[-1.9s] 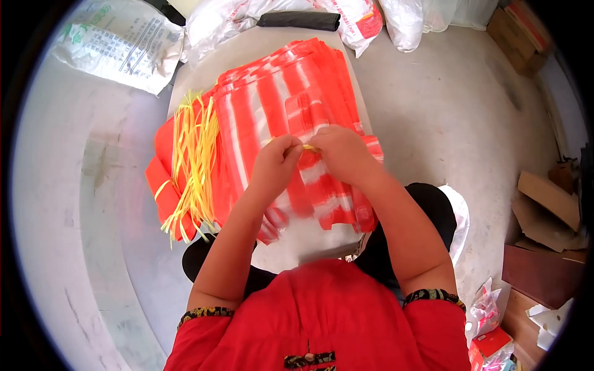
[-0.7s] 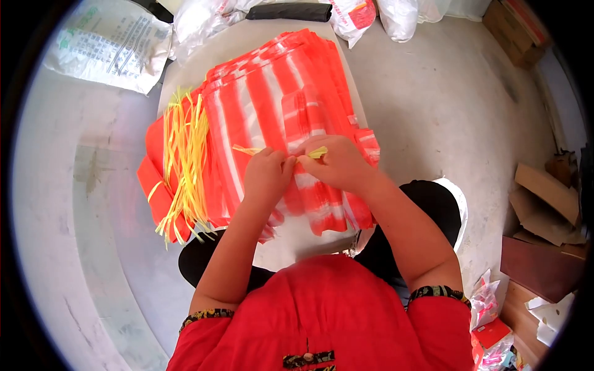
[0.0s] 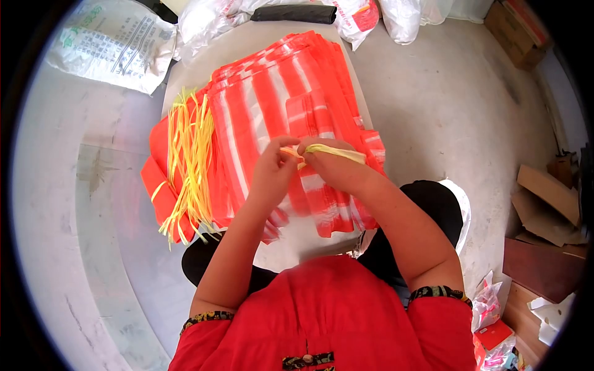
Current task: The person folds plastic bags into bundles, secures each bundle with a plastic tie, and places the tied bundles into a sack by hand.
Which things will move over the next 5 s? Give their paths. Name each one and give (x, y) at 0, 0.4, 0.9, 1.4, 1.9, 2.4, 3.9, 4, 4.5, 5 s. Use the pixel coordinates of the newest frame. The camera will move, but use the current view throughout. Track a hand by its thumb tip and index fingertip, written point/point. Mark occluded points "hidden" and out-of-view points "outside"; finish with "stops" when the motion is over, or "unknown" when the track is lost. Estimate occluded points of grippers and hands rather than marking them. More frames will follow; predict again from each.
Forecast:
red and white striped plastic bag bundle: (321, 161) (322, 160) (320, 160) (320, 161) (320, 161) (299, 167) (319, 142) (318, 140) (318, 140) (332, 146)
yellow plastic tie: (306, 152) (302, 152) (307, 159) (307, 159) (311, 160) (297, 159) (301, 144) (302, 142) (317, 136) (325, 134)
left hand: (296, 156)/(298, 151) (300, 153)/(300, 157) (302, 164)/(300, 161) (301, 157)/(304, 158) (305, 182)/(299, 164) (288, 174)/(304, 170) (335, 196)/(318, 155) (340, 203)/(324, 160) (334, 212)/(329, 175) (319, 178)/(322, 166)
right hand: (307, 157)/(305, 157) (310, 159)/(304, 150) (317, 158)/(308, 151) (317, 162)/(312, 158) (331, 162)/(328, 136) (324, 157)/(325, 128) (305, 151)/(300, 137) (304, 147)/(300, 133) (323, 101)/(325, 84) (339, 147)/(342, 113)

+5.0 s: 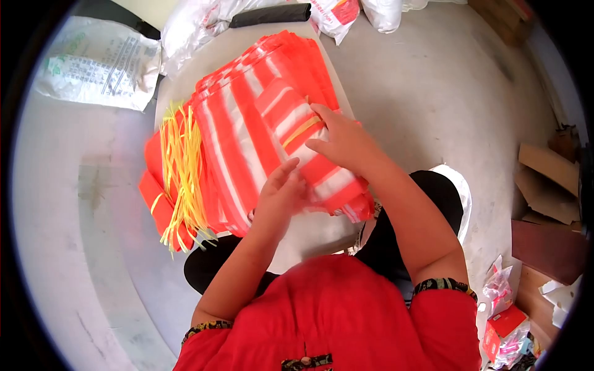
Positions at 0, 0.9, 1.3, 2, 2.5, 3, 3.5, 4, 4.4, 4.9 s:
red and white striped plastic bag bundle: (309, 142) (417, 122) (531, 182) (430, 223) (420, 219) stops
yellow plastic tie: (301, 131) (413, 94) (539, 180) (429, 222) (421, 217) (421, 217) (419, 216) (413, 214) (411, 216) hidden
left hand: (297, 175)/(301, 163) (261, 176)/(242, 152) (257, 174)/(242, 151) unknown
right hand: (315, 142)/(316, 107) (425, 113)/(426, 82) (533, 206)/(557, 165) (429, 233)/(442, 219) (422, 225)/(436, 216) (423, 226)/(433, 216) (407, 238)/(412, 223) (413, 217)/(419, 203) (416, 193)/(418, 188) (416, 199)/(419, 193)

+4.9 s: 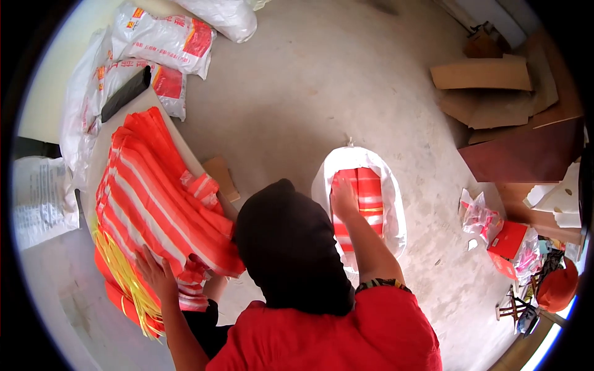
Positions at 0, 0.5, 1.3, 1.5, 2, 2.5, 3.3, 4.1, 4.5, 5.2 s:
red and white striped plastic bag bundle: (158, 211) (158, 211) (158, 211) (158, 211) (158, 211) (154, 224) (140, 219) (137, 228) (135, 231) (141, 244)
left hand: (162, 258)/(144, 246) (164, 258)/(144, 245) (158, 270)/(138, 256) (154, 267)/(136, 252) (147, 265)/(130, 249) (153, 271)/(132, 253) (115, 282)/(116, 272) (126, 290)/(131, 273) (128, 295)/(130, 277) (143, 300)/(149, 290)
right hand: (332, 193)/(333, 185) (337, 222)/(339, 210) (177, 262)/(152, 244) (161, 242)/(145, 224) (159, 231)/(146, 213) (183, 268)/(169, 269) (168, 242)/(166, 231) (153, 247)/(151, 246) (155, 248)/(152, 245) (172, 301)/(160, 308)

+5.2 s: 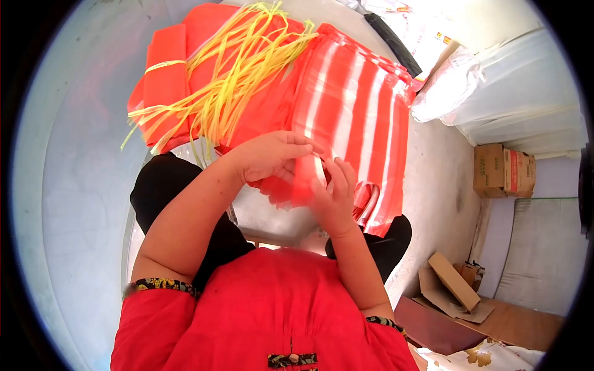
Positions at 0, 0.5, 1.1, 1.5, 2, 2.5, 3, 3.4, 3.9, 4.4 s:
left hand: (310, 147)/(321, 152) (309, 143)/(320, 152) (308, 140)/(317, 154) (307, 151)/(301, 149) (307, 146)/(294, 139) (334, 171)/(345, 162) (328, 181)/(351, 169) (334, 169)/(343, 159) (333, 156)/(348, 152) (331, 162)/(344, 158)
right hand: (308, 184)/(310, 176) (311, 187)/(341, 155) (308, 219)/(314, 188) (343, 178)/(354, 150) (358, 161)/(358, 168) (357, 162)/(362, 169) (353, 191)/(353, 184) (410, 177)/(404, 165) (411, 173)/(411, 165) (391, 203)/(405, 184)

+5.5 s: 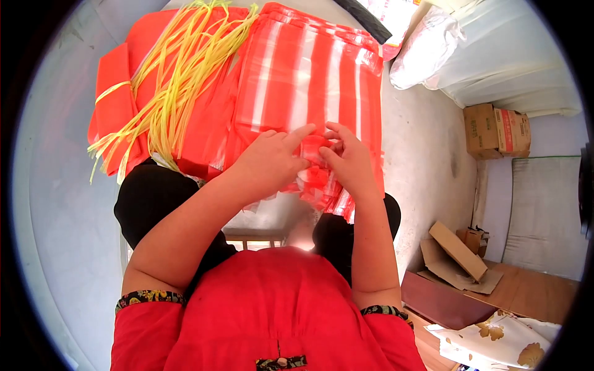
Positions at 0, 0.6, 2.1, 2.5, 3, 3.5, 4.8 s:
red and white striped plastic bag bundle: (310, 102) (311, 103) (311, 99) (311, 98) (298, 113) (298, 110) (306, 128)
left hand: (295, 168)/(305, 163) (302, 172)/(313, 164) (292, 158)/(308, 140) (288, 149)/(304, 136) (255, 142)/(254, 122) (251, 134)/(243, 119) (242, 139)/(244, 132)
right hand: (323, 149)/(327, 126) (320, 148)/(317, 130) (325, 166)/(319, 146) (329, 155)/(322, 140) (324, 138)/(328, 142) (328, 130)/(333, 123) (367, 160)/(365, 154)

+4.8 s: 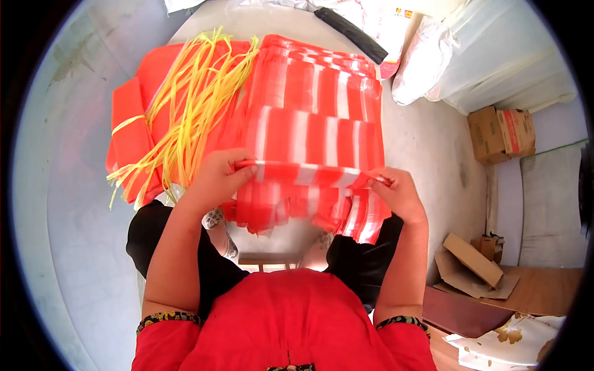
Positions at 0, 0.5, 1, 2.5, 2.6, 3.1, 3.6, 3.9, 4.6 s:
red and white striped plastic bag bundle: (311, 158) (312, 157) (311, 156) (300, 135) (301, 135) (312, 135) (292, 158) stops
left hand: (253, 171)/(255, 164) (256, 144)/(252, 144) (257, 151)/(251, 134) (282, 158)/(292, 122) (279, 151)/(291, 119) (266, 145)/(273, 129) (264, 164)/(270, 132) (281, 155)/(287, 123) (274, 166)/(294, 145)
right hand: (370, 182)/(367, 177) (367, 154)/(372, 144) (366, 152)/(379, 140) (303, 158)/(301, 123) (309, 155)/(304, 123) (368, 143)/(361, 129) (312, 171)/(308, 156) (303, 181)/(293, 171) (322, 149)/(324, 139)

